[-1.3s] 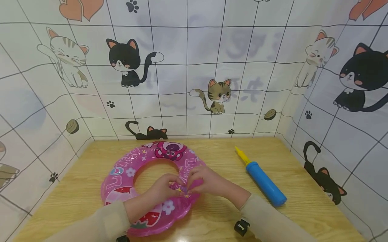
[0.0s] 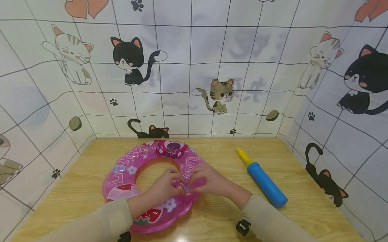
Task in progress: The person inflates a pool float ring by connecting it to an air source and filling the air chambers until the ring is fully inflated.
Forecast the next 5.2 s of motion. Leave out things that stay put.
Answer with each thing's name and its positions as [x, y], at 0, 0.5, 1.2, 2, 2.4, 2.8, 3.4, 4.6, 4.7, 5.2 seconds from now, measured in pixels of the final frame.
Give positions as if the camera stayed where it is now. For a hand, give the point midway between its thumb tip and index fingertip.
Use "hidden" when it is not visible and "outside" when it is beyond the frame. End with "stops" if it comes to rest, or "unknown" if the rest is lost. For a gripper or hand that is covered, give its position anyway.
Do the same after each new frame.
pink inflatable swim ring: [156, 181] [157, 180] [160, 180] [163, 179] [163, 178] [166, 181] [164, 178] [164, 176] stops
left hand: [188, 190] [188, 190] [190, 192] [192, 196] [192, 197] [192, 197] [192, 191] [193, 178] stops
right hand: [193, 189] [193, 190] [192, 190] [193, 195] [193, 196] [192, 196] [194, 191] [192, 179] stops

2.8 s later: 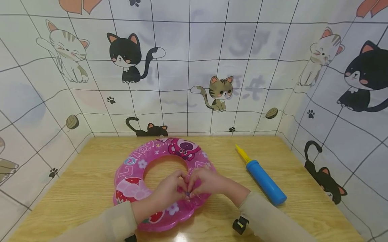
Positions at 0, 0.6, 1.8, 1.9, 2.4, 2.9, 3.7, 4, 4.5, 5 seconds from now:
pink inflatable swim ring: [165, 179] [163, 177] [162, 175] [162, 175] [162, 174] [163, 176] [165, 179] [167, 180] [179, 177] [188, 172]
left hand: [191, 196] [191, 190] [192, 177] [192, 176] [194, 174] [194, 177] [161, 183] [147, 181] [157, 182] [170, 180]
right hand: [191, 195] [193, 190] [191, 177] [191, 176] [192, 175] [198, 178] [198, 184] [199, 186] [212, 179] [225, 172]

